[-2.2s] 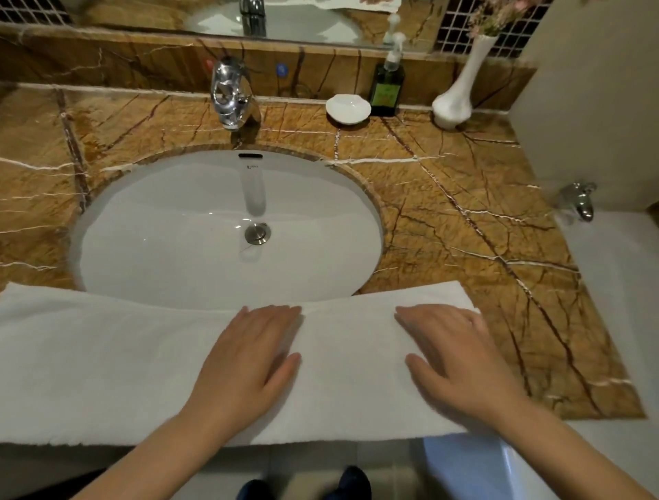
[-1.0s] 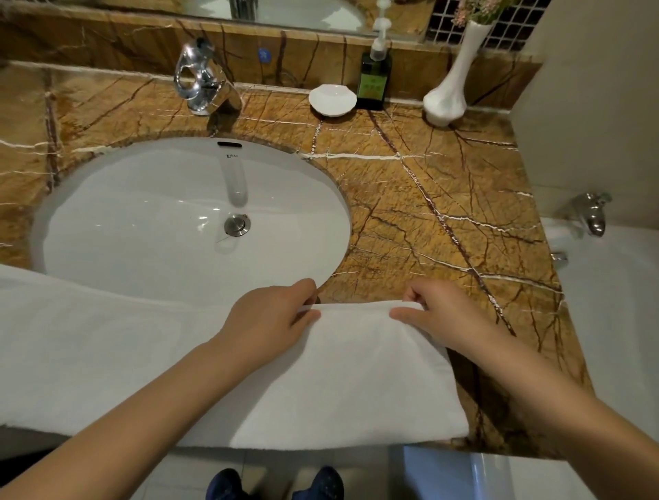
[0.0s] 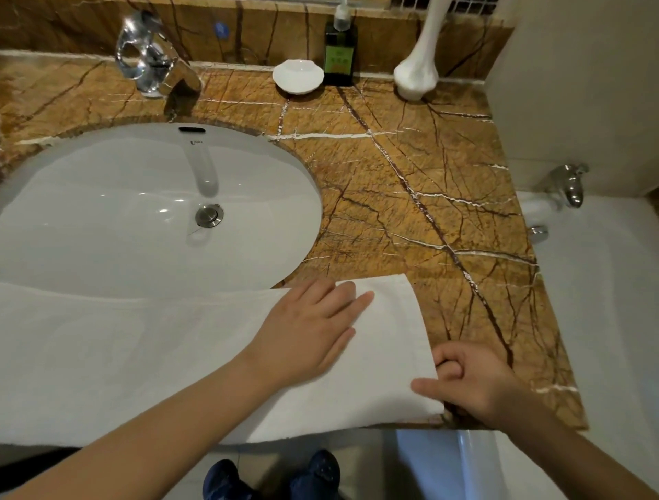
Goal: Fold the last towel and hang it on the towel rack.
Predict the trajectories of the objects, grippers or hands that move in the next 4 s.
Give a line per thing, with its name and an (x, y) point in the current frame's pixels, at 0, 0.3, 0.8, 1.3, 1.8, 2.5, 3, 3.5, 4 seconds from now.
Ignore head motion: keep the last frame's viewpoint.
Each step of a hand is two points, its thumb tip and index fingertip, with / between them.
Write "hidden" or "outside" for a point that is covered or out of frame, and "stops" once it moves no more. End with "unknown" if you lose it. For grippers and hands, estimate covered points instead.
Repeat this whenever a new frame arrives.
white hand towel: (191, 366) (185, 365) (185, 370) (188, 372) (184, 368) (159, 366) (160, 362) (162, 364) (137, 367)
left hand: (351, 326)/(362, 293) (354, 325)/(366, 292) (311, 314)/(311, 293) (296, 316)/(287, 300) (286, 293)/(263, 297) (181, 303)/(171, 306) (160, 294)/(144, 297) (81, 342)/(98, 297) (51, 378)/(57, 312)
right hand: (411, 389)/(422, 381) (411, 366)/(434, 338) (384, 349)/(397, 297) (322, 303)/(321, 298) (326, 290)/(344, 292) (311, 286)/(324, 290) (217, 296)/(222, 301) (222, 289)/(221, 292) (137, 376)/(146, 322)

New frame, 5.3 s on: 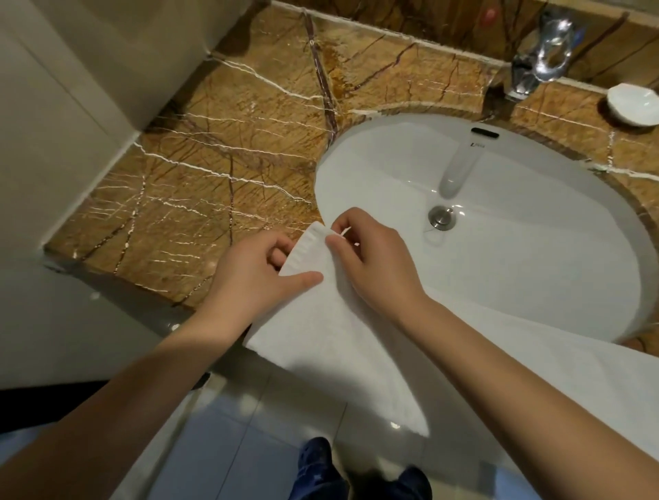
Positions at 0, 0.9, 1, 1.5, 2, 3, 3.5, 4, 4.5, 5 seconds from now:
white hand towel: (474, 376) (485, 380) (488, 382) (500, 377) (513, 384) (520, 383) (517, 378) (542, 388) (542, 391) (528, 384)
left hand: (321, 274)/(302, 258) (318, 302)/(321, 278) (347, 324)/(353, 283) (333, 318)/(337, 273) (388, 320)/(381, 274) (610, 342)/(605, 332) (598, 329)/(579, 327) (552, 377)/(523, 329) (453, 337)/(429, 288) (397, 309)/(371, 264)
right hand: (330, 235)/(334, 237) (408, 291)/(419, 298) (419, 292)/(433, 299) (445, 293)/(464, 296) (519, 307)/(516, 316) outside outside outside (546, 397)/(559, 333) (505, 376)/(502, 319)

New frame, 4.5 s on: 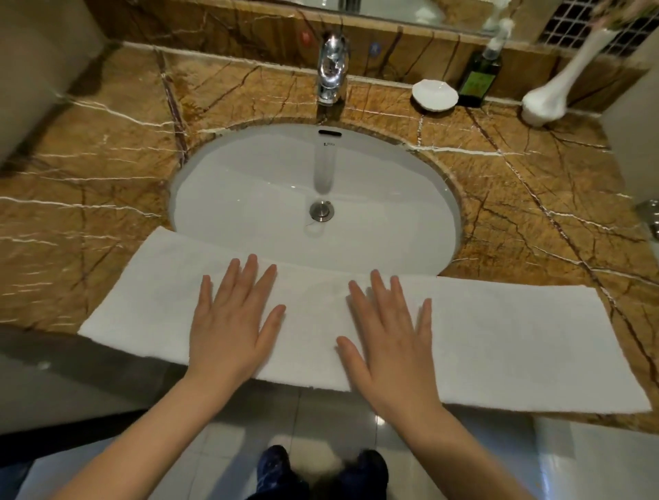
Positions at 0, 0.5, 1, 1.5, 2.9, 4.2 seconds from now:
white hand towel: (350, 330) (337, 327) (312, 316) (354, 330) hidden hidden
left hand: (276, 303)/(267, 269) (225, 290)/(211, 258) (249, 337)/(217, 368) (328, 367)/(336, 376) unknown
right hand: (343, 332)/(355, 282) (311, 324)/(324, 281) (325, 261)/(325, 257) (343, 288)/(361, 267) unknown

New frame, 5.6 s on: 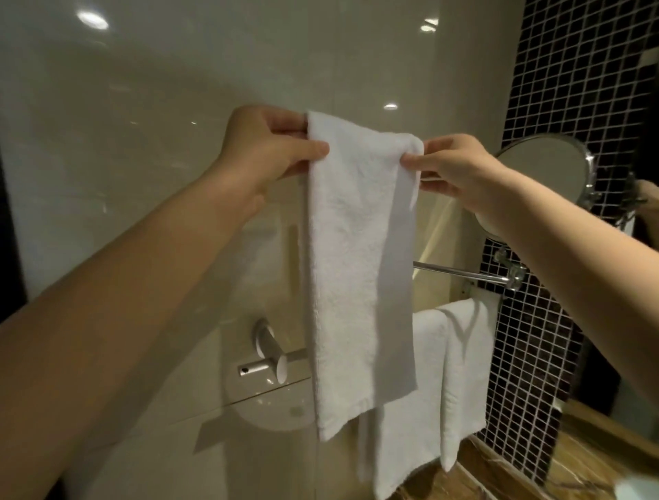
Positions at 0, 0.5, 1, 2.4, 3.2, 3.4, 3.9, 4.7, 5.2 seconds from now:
white hand towel: (362, 268) (346, 241) (344, 286) (338, 390) (333, 432) (335, 436) (338, 436) (334, 433) (332, 428)
left hand: (327, 151)/(323, 129) (313, 116)/(305, 92) (307, 175)/(306, 156) (301, 290)/(291, 271) (297, 345)/(291, 346) (291, 349)/(285, 335) (295, 398)/(285, 404) (305, 390)/(274, 418) (304, 431)/(291, 447)
right hand: (398, 161)/(402, 162) (387, 133)/(391, 131) (381, 182)/(388, 180) (374, 285)/(383, 285) (369, 335)/(376, 332) (366, 333)/(368, 310) (379, 366)/(383, 352) (367, 359)/(360, 363) (366, 399)/(362, 407)

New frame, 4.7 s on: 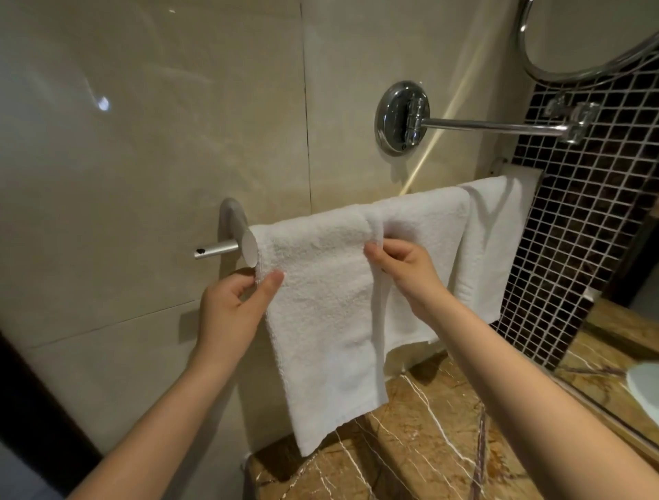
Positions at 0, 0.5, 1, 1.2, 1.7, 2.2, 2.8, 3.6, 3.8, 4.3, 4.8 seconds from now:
white hand towel: (324, 322) (324, 318) (327, 314) (326, 311) (322, 306) (317, 290) (323, 291) (317, 287) (318, 288) (312, 291) (320, 294)
left hand: (281, 274)/(254, 308) (290, 321)/(278, 337) (302, 339)/(288, 351) (307, 367)/(300, 370) (301, 373)/(293, 373) (308, 405)/(297, 407) (319, 419)/(309, 415) (309, 410)/(303, 420) (310, 410)/(301, 415) (303, 401)/(294, 403) (314, 423)/(307, 416)
right hand: (365, 244)/(357, 249) (365, 288)/(361, 298) (374, 330)/(389, 352) (368, 351)/(362, 352) (367, 356)/(385, 375) (356, 387)/(353, 375) (370, 400)/(366, 395) (366, 390)/(363, 390) (367, 390)/(365, 390) (348, 381)/(348, 379) (364, 393)/(361, 386)

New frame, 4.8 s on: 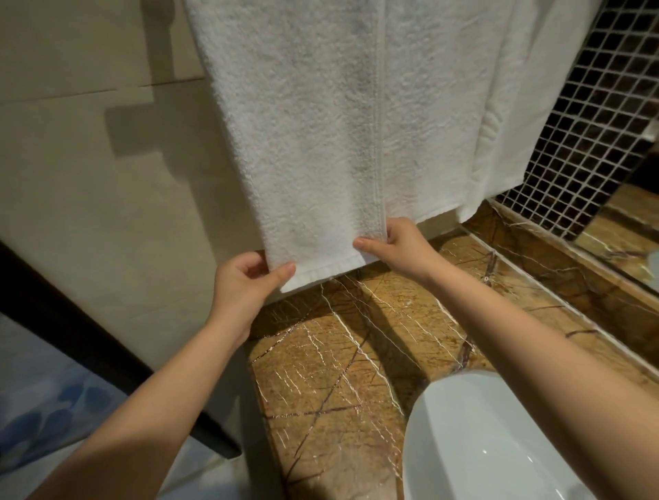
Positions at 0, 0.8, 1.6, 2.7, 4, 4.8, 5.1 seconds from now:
white hand towel: (299, 111) (298, 111) (288, 88) (303, 60) (349, 80) stops
left hand: (294, 267)/(286, 259) (282, 279)/(266, 263) (217, 123)/(217, 91) outside outside outside outside
right hand: (354, 241)/(351, 235) (361, 246)/(365, 232) (275, 286)/(278, 288) (365, 236)/(352, 233) (405, 209)/(394, 214) (529, 187)/(466, 199) (505, 188)/(464, 195)

